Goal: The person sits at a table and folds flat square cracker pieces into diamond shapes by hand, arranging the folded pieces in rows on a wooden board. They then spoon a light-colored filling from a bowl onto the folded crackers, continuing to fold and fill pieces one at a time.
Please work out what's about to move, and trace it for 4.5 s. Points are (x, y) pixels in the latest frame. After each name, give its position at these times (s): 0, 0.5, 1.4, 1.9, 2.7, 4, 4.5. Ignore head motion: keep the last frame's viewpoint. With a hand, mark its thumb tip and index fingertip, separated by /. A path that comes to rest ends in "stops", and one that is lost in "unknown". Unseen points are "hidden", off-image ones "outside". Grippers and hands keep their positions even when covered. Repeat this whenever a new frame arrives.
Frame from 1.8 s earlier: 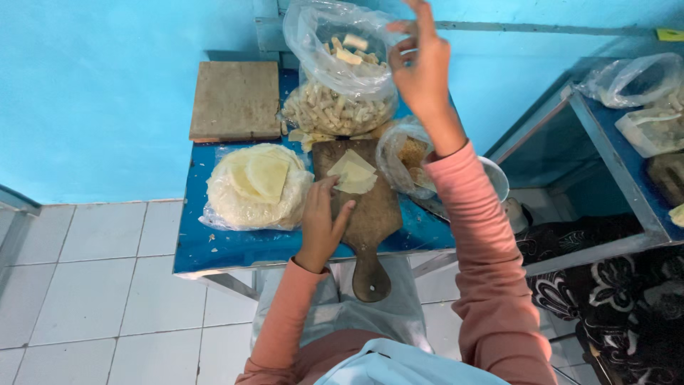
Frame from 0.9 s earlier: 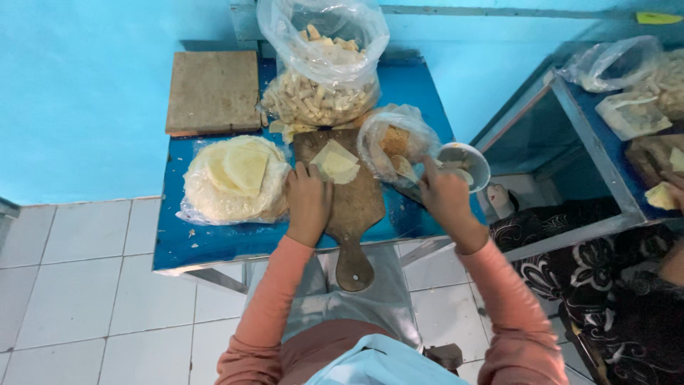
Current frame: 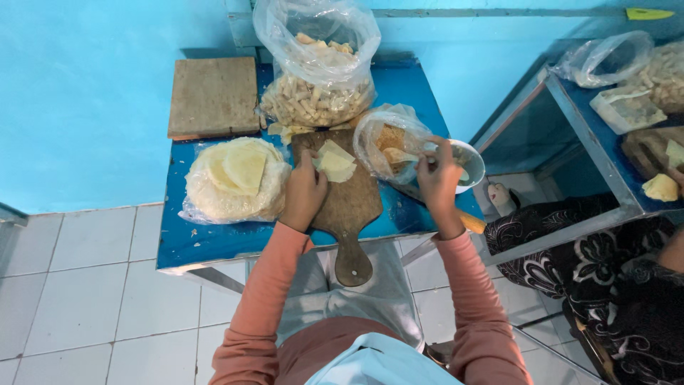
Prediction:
pale plastic filling spoon: (408, 157) (383, 160) (428, 153) (407, 161) stops
left hand: (322, 171)/(316, 155) (321, 172)/(316, 155) (328, 163)/(328, 157) (334, 170)/(335, 165) (333, 171)/(335, 160) stops
right hand: (421, 156)/(429, 138) (405, 158)/(415, 141) (429, 154)/(437, 139) (360, 167)/(356, 146) (345, 173)/(339, 147) (344, 165)/(333, 141) (342, 162)/(327, 134)

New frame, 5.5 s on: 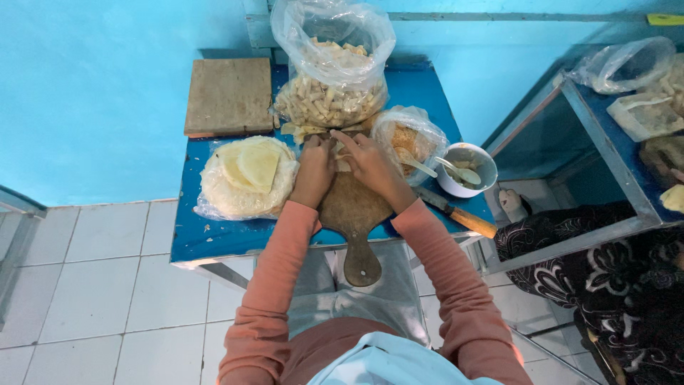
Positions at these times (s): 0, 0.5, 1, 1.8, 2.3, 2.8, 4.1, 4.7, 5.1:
pale plastic filling spoon: (418, 165) (418, 165) (418, 165) (418, 165) (415, 159) (416, 154) (360, 161) (423, 154) (423, 157)
thin pale pastry wrapper: (338, 149) (339, 143) (348, 159) hidden hidden hidden hidden hidden hidden
left hand: (332, 154)/(334, 137) (339, 149)/(331, 129) (349, 160)/(332, 130) (342, 161)/(334, 147) (337, 169)/(326, 159) (340, 160)/(328, 148) (331, 154)/(325, 139) stops
right hand: (346, 158)/(333, 129) (341, 145)/(345, 108) (355, 158)/(349, 128) (426, 146)/(424, 129) (429, 156)/(422, 143) (418, 152)/(423, 139) (374, 173)/(365, 164) (432, 150)/(435, 139) (440, 153)/(448, 143)

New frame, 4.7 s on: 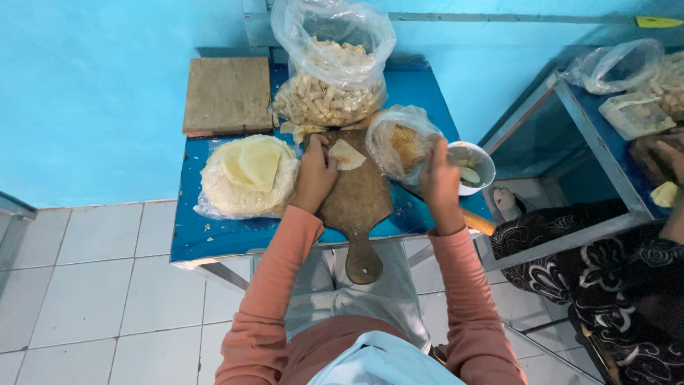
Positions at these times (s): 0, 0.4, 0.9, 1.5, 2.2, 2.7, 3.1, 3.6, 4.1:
pale plastic filling spoon: (421, 153) (421, 156) (381, 152) (365, 158) (420, 162) stops
left hand: (333, 154)/(326, 139) (332, 155)/(326, 139) (334, 154)/(327, 138) (337, 153)/(332, 137) (343, 156)/(343, 149) (344, 158)/(347, 152) (342, 160)/(344, 153) (339, 161)/(342, 154) (338, 160)/(337, 148)
right hand: (429, 149)/(432, 138) (437, 152)/(445, 142) (402, 148)/(414, 138) (381, 168)/(378, 160) (373, 161)/(372, 141) (364, 153)/(357, 133) (352, 156)/(359, 125) (346, 154)/(349, 121) (347, 160)/(337, 131)

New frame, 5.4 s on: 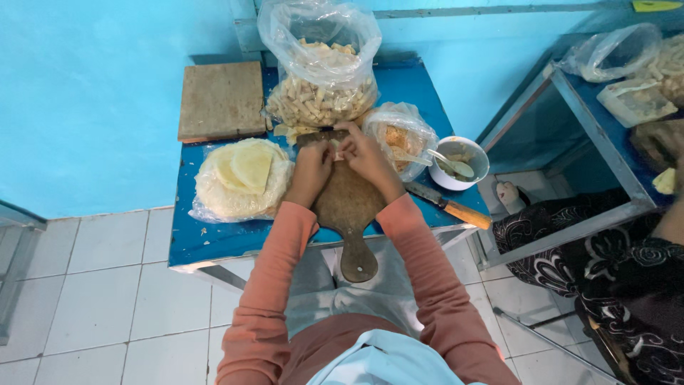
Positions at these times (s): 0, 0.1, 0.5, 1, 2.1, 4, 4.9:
left hand: (334, 151)/(333, 148) (333, 152)/(333, 148) (334, 155)/(334, 150) (332, 147)/(334, 144) (323, 142)/(326, 124) (398, 256)/(414, 259) (91, 38)/(104, 33)
right hand: (340, 152)/(331, 123) (340, 152)/(332, 120) (336, 156)/(330, 126) (343, 150)/(330, 122) (340, 143)/(326, 110) (388, 78)/(414, 22) (270, 315)/(264, 261)

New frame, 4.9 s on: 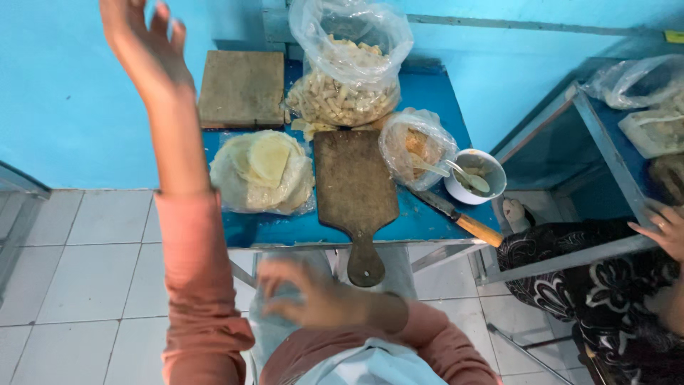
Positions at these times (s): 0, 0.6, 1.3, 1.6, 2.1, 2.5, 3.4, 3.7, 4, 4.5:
wooden paddle cutting board: (357, 196) (359, 196) (358, 220) stops
small stack of yellow wrapper wedges: (269, 161) (267, 160) (263, 159) (355, 143) (359, 214) (359, 223) (346, 240) (341, 241) (323, 236) (337, 224)
thin pale wrapper wedge: hidden hidden hidden hidden hidden hidden hidden (363, 233) (380, 220) (359, 184)
left hand: (121, 13)/(134, 9) (363, 296)/(386, 270) (370, 323)/(386, 306) (370, 334)/(390, 315) (360, 234)/(357, 214) (352, 238)/(351, 225) (348, 242)/(338, 238) (342, 234)/(333, 233) (317, 228)/(315, 228) (334, 221)/(326, 207)
right hand: (268, 309)/(269, 255) (275, 176)/(259, 134) (280, 156)/(267, 118) (367, 151)/(380, 114) (373, 238)/(393, 227) (364, 242)/(387, 214) (365, 244)/(382, 209) (370, 237)/(382, 206) (395, 213)/(399, 190) (370, 191)/(370, 164)

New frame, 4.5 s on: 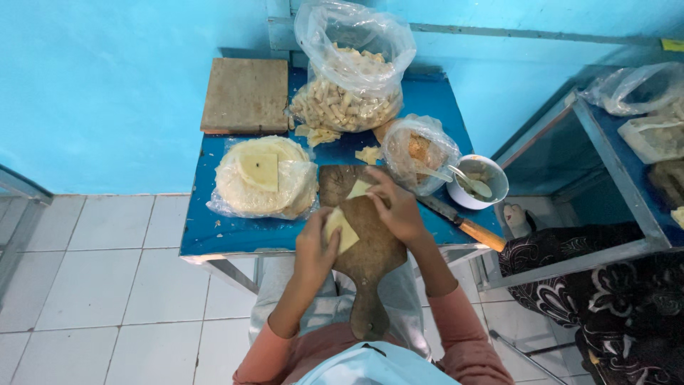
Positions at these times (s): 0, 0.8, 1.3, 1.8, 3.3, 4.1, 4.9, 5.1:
thin pale wrapper wedge: (361, 189) (375, 239) (370, 248) (370, 240) (383, 245) (372, 170) (366, 184) (366, 184)
thin pale wrapper wedge: hidden hidden hidden hidden (323, 245) hidden (354, 200) (360, 209)
left hand: (337, 227)/(328, 213) (369, 251)/(362, 242) (364, 253)/(360, 244) (371, 259)/(357, 253) (311, 238)/(314, 237) (349, 181)/(350, 177) (350, 209)/(353, 170) (352, 208)/(355, 180)
right hand: (372, 197)/(372, 169) (373, 245)/(394, 211) (370, 248)/(394, 214) (371, 245)/(395, 212) (384, 248)/(392, 208) (383, 179)/(387, 150) (367, 215)/(373, 179) (367, 210)/(375, 173)

